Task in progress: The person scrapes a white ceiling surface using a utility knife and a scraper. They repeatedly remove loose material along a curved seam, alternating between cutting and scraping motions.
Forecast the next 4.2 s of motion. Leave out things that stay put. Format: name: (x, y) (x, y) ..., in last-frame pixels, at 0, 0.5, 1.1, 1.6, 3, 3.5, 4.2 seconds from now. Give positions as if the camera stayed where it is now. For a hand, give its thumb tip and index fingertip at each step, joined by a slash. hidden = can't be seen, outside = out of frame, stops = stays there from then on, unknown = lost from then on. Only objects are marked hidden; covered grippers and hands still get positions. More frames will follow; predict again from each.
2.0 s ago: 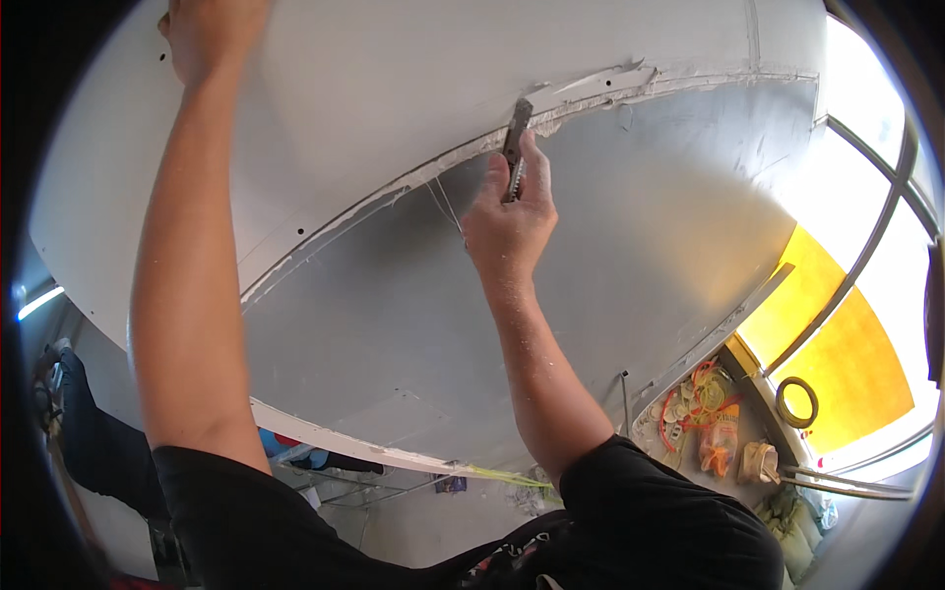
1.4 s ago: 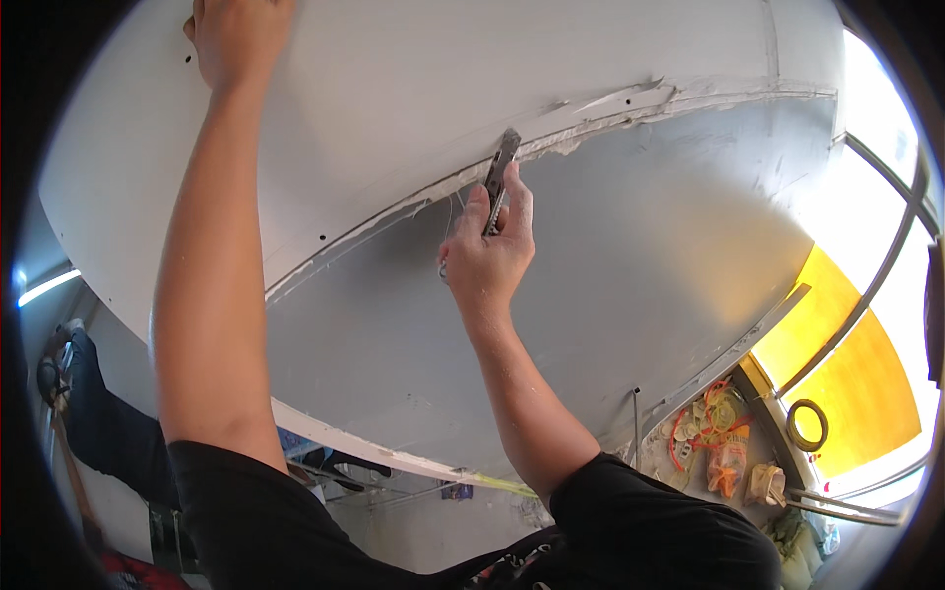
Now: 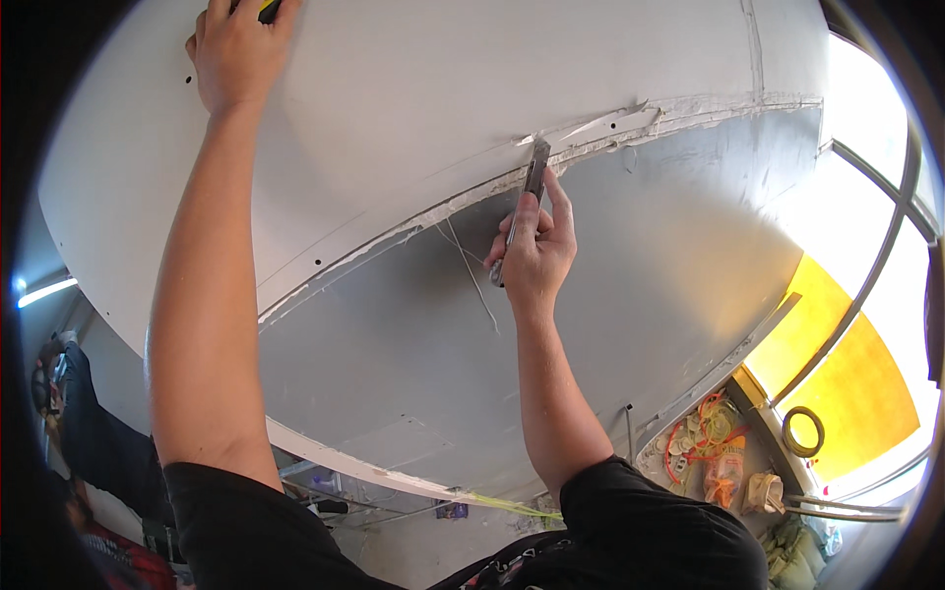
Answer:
metal utility knife: (530, 189) (503, 195) (516, 225) (509, 191) (496, 195) (507, 192) (466, 209)
right hand: (528, 196)/(543, 173) (494, 205)/(513, 177) (503, 240)/(515, 209) (504, 204)/(521, 179) (488, 212)/(508, 184) (504, 214)/(517, 183) (459, 229)/(478, 198)

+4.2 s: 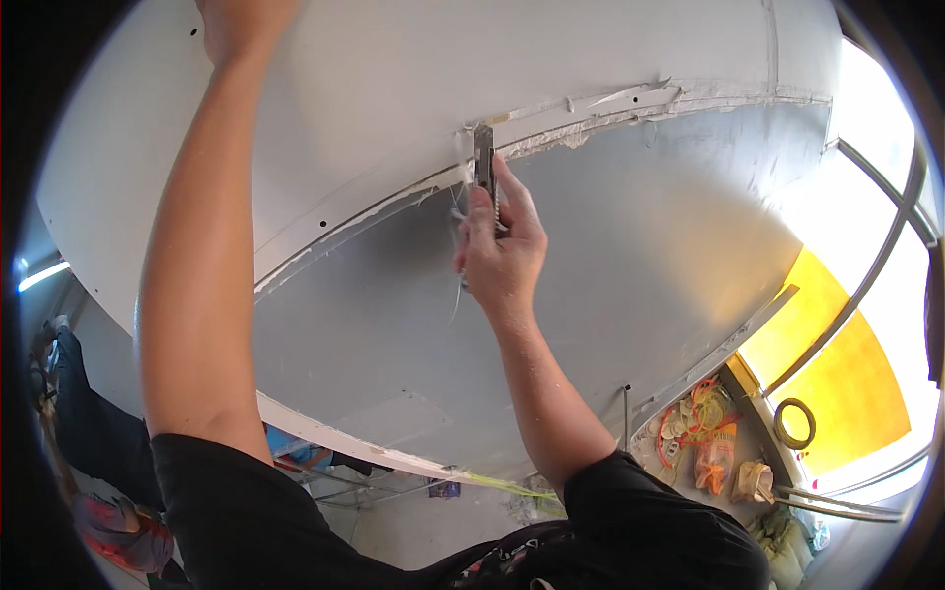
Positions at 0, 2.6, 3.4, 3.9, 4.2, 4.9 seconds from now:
metal utility knife: (484, 174) (707, 528) (682, 519) (690, 534) (694, 542) (701, 534)
left hand: outside (362, 62)/(360, 50) (643, 533)/(657, 507) (805, 577)/(807, 571) unknown
right hand: (477, 193)/(496, 164) (687, 537)/(696, 537) (665, 515)/(661, 522) (672, 545)/(681, 551) (680, 548)/(689, 552) (691, 537)/(700, 536)

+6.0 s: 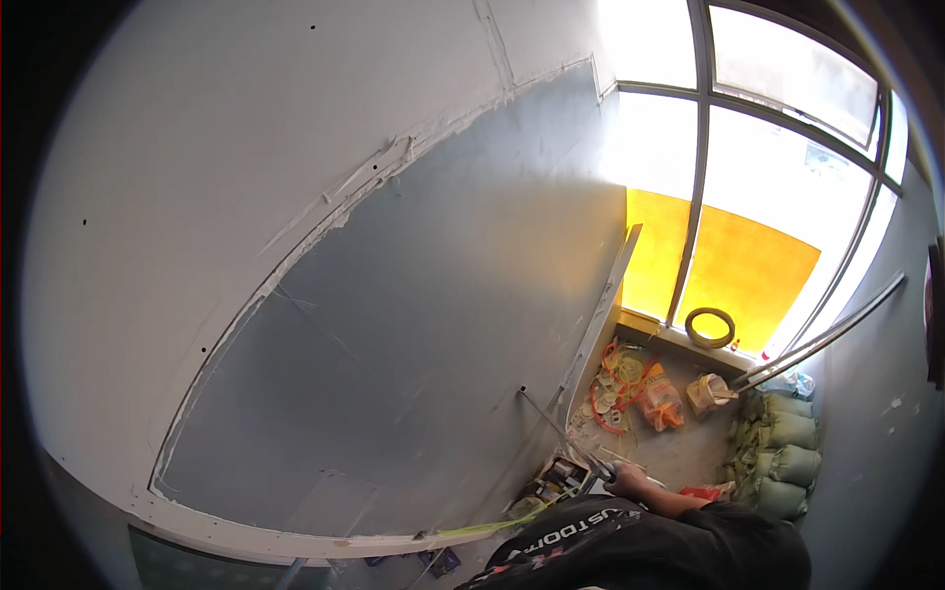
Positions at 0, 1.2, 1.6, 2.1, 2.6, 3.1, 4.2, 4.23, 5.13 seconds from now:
metal utility knife: (604, 471) (572, 412) (478, 229) (426, 125) (455, 173) (411, 173) (364, 213) (361, 214) (409, 176)
scraper with black and yellow handle: hidden (330, 398) (102, 195) (85, 197) (89, 193) (143, 208) (148, 194) (148, 195) (147, 203)
left hand: (479, 536)/(475, 531) (358, 417)/(344, 402) (115, 204)/(103, 206) (106, 201)/(109, 219) (105, 203)/(101, 212) (149, 227)/(134, 216) (146, 222)/(135, 207) (145, 222)/(134, 208) (147, 231)/(135, 215)
right hand: (603, 487)/(611, 476) (569, 422)/(573, 422) (452, 245)/(457, 253) (399, 143)/(411, 150) (454, 172)/(453, 161) (416, 170)/(415, 150) (361, 217)/(369, 196) (358, 220)/(365, 199) (412, 173)/(410, 158)

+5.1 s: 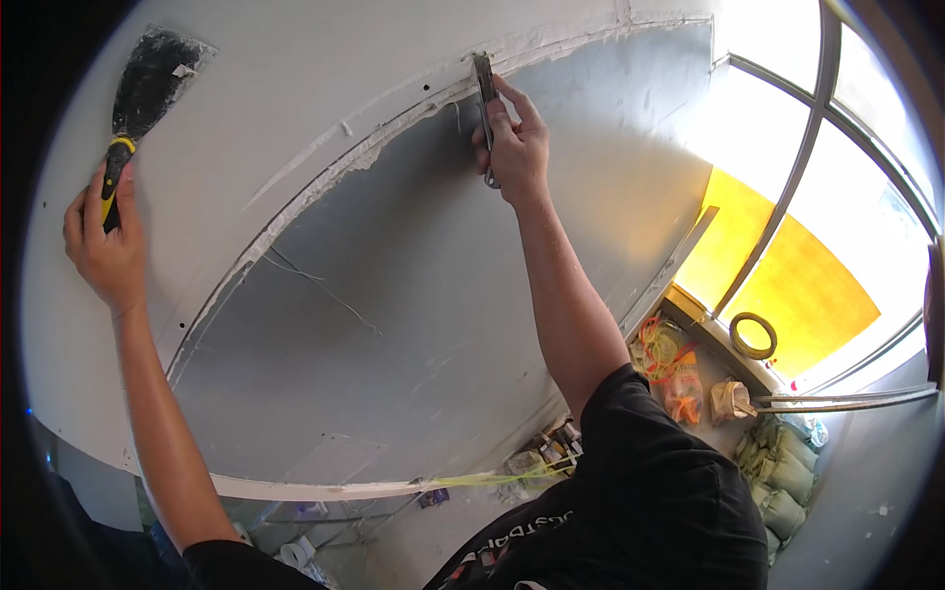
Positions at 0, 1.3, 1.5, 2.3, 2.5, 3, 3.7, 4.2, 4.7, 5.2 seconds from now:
metal utility knife: (487, 106) (508, 115) (498, 96) (449, 123) (430, 133) (447, 123) (362, 170) (460, 138) (417, 141) (449, 213)
left hand: (123, 177)/(108, 162) (127, 171)/(109, 159) (131, 167)/(114, 154) (128, 166)/(111, 153) (131, 164)/(115, 150) (134, 165)/(116, 150) stops
right hand: (492, 103)/(492, 82) (505, 135)/(511, 107) (500, 105)/(508, 84) (439, 130)/(458, 109) (426, 139)/(447, 116) (445, 131)/(458, 106) (362, 188)/(368, 154) (458, 153)/(468, 126) (403, 158)/(419, 131) (438, 220)/(440, 196)

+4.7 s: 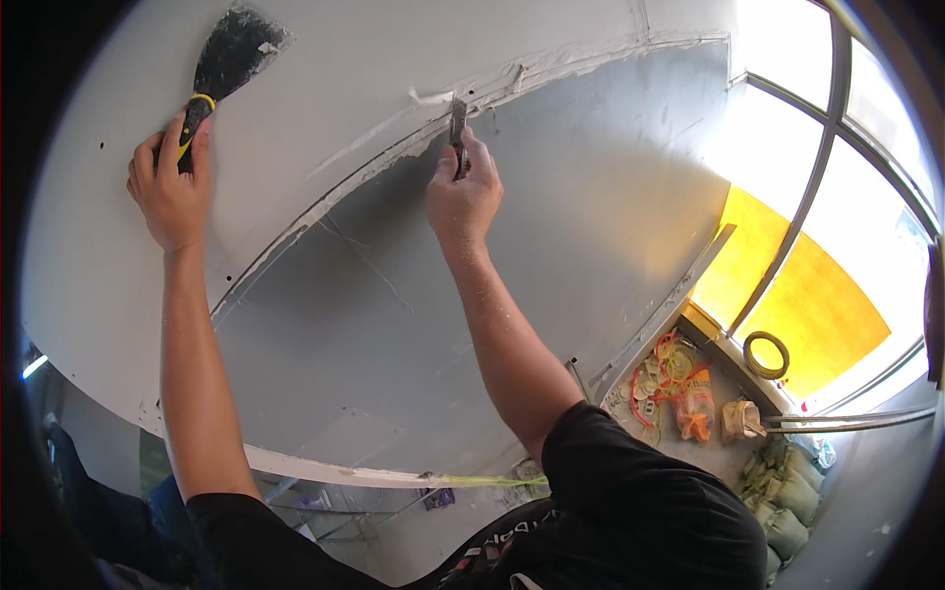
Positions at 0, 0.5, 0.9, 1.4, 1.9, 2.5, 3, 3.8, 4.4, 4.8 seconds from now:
metal utility knife: (458, 139) (482, 203) (481, 168) (466, 131) (425, 153) (444, 164) (445, 144) (461, 128) (434, 149) (368, 223)
right hand: (446, 152)/(460, 130) (474, 207)/(475, 188) (474, 174)/(482, 154) (461, 142)/(471, 118) (414, 165)/(434, 141) (436, 180)/(447, 156) (437, 152)/(453, 126) (454, 137)/(471, 111) (427, 159)/(441, 130) (366, 233)/(369, 201)

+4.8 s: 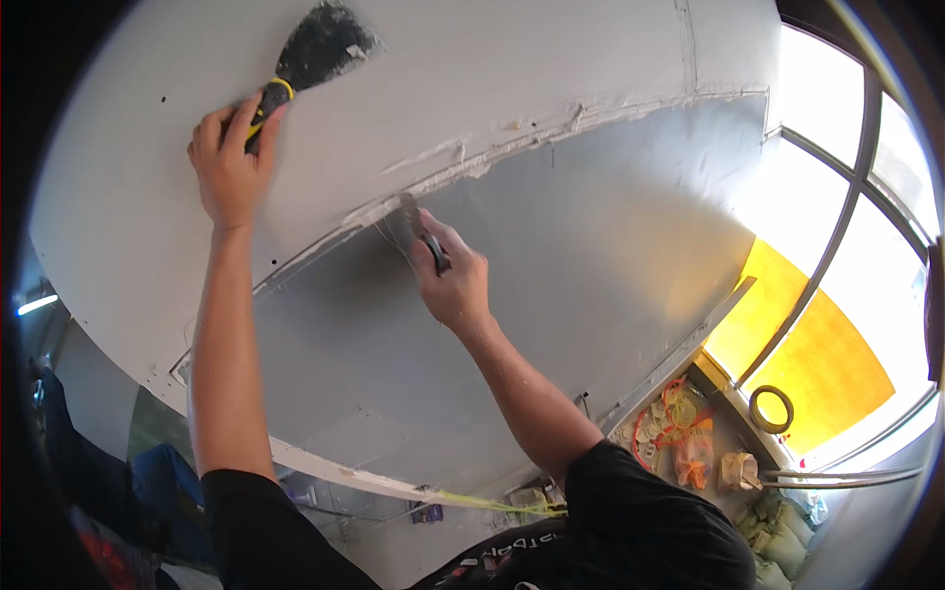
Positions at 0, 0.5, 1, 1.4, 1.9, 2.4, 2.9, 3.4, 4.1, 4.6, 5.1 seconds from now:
metal utility knife: (425, 235) (539, 160) (480, 192) (542, 169) (538, 154) (519, 166) (505, 190) (521, 162) (504, 208) (492, 180) (471, 191)
right hand: (422, 244)/(429, 213) (539, 175)/(549, 155) (470, 199)/(489, 177) (533, 182)/(545, 161) (537, 164)/(542, 139) (514, 177)/(528, 150) (500, 207)/(508, 178) (518, 171)/(529, 146) (494, 218)/(508, 192) (485, 190)/(499, 165) (465, 199)/(482, 171)

